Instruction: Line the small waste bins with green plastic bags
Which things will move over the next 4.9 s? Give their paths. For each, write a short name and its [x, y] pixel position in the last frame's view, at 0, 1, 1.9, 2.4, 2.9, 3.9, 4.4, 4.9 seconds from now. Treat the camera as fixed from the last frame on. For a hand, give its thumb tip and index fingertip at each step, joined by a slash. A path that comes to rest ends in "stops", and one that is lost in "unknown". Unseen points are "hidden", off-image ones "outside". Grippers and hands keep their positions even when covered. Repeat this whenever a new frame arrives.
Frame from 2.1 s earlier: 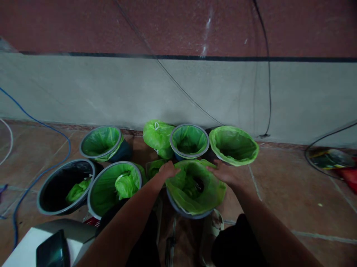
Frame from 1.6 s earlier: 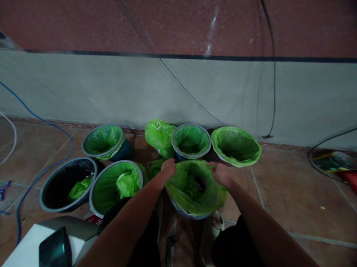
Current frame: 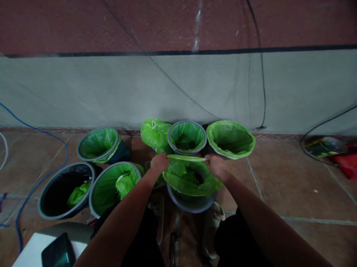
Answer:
green drawstring bag with trash: [191, 176] [186, 182] [185, 180] [195, 182] [193, 181] [190, 184] stops
left hand: [167, 159]/[166, 160] [177, 154]/[175, 156] [179, 154]/[171, 145] [197, 183]/[193, 187] [206, 174]/[208, 173] [196, 163]/[195, 170] [207, 184]/[206, 190] [194, 165]/[194, 170]
right hand: [206, 161]/[204, 161] [189, 188]/[191, 185] [191, 176]/[196, 181] [209, 151]/[206, 156] [211, 145]/[207, 145] [194, 157]/[191, 160] [199, 148]/[196, 149] [195, 168]/[193, 165]

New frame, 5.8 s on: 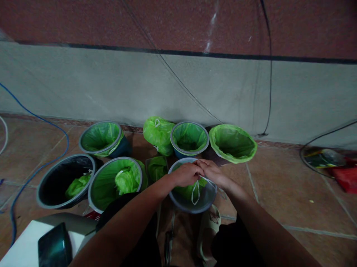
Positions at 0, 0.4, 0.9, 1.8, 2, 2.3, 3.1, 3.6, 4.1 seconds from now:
left hand: [200, 178]/[205, 181] [197, 174]/[201, 175] [197, 165]/[199, 169] [188, 165]/[188, 169] [192, 164]/[191, 171] [197, 158]/[192, 168] [200, 168]/[198, 168] [197, 167]/[194, 165] [194, 163]/[195, 163]
right hand: [197, 160]/[194, 167] [200, 172]/[198, 175] [199, 167]/[197, 168] [207, 167]/[209, 173] [205, 164]/[207, 169] [204, 160]/[205, 167] [198, 168]/[190, 161] [196, 170]/[198, 175] [196, 163]/[198, 171]

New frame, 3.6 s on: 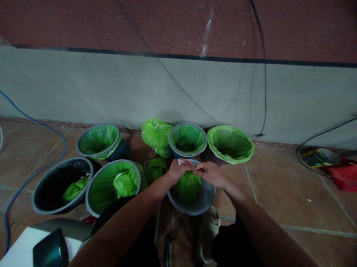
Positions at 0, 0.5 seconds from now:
right hand: [194, 172]/[197, 177] [194, 164]/[196, 173]

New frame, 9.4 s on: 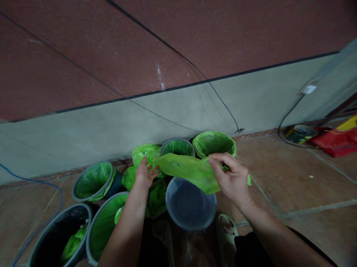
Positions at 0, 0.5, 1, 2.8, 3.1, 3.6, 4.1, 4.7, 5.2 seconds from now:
empty green plastic bag: [190, 171] [187, 173] [179, 162] [181, 168] [181, 166] [180, 165] [173, 168] [164, 171] [181, 170]
left hand: [148, 158]/[152, 160] [186, 175]/[190, 172] [148, 158]/[148, 156] [134, 157]/[134, 157] [128, 159]/[127, 159] [126, 158]/[125, 159] [124, 160]/[118, 158] [186, 166]/[189, 166] [176, 161]/[174, 161]
right hand: [212, 160]/[209, 159] [186, 174]/[182, 167] [204, 170]/[197, 166] [227, 150]/[227, 148] [230, 146]/[229, 145] unknown

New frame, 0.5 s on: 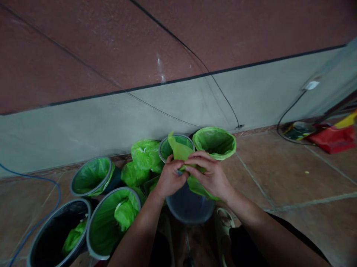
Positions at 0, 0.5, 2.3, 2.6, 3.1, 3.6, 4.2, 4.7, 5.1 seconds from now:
empty green plastic bag: [189, 169] [180, 158] [182, 163] [182, 161] [180, 161] [174, 164] [165, 167] [182, 166] [170, 164]
left hand: [188, 171]/[191, 168] [149, 153]/[148, 151] [134, 152]/[133, 153] [128, 154]/[127, 154] [126, 154]/[124, 155] [123, 155]/[117, 153] [187, 162]/[190, 162] [178, 157]/[175, 157] [144, 148]/[139, 149]
right hand: [188, 170]/[184, 163] [205, 166]/[198, 162] [229, 146]/[229, 144] [231, 142]/[231, 141] unknown

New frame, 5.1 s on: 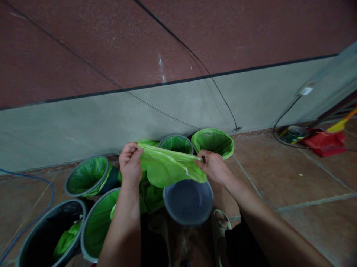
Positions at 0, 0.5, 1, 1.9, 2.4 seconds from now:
empty green plastic bag: [169, 165] [159, 165] [141, 165] [117, 176] [117, 186]
left hand: [144, 148]/[138, 149] [116, 150]/[109, 152] [86, 159]/[74, 164] [75, 160]/[64, 171] [72, 163]/[62, 173]
right hand: [197, 161]/[198, 162] [202, 160]/[198, 159] [189, 162]/[191, 157] [166, 204]/[161, 199] [160, 224]/[155, 217]

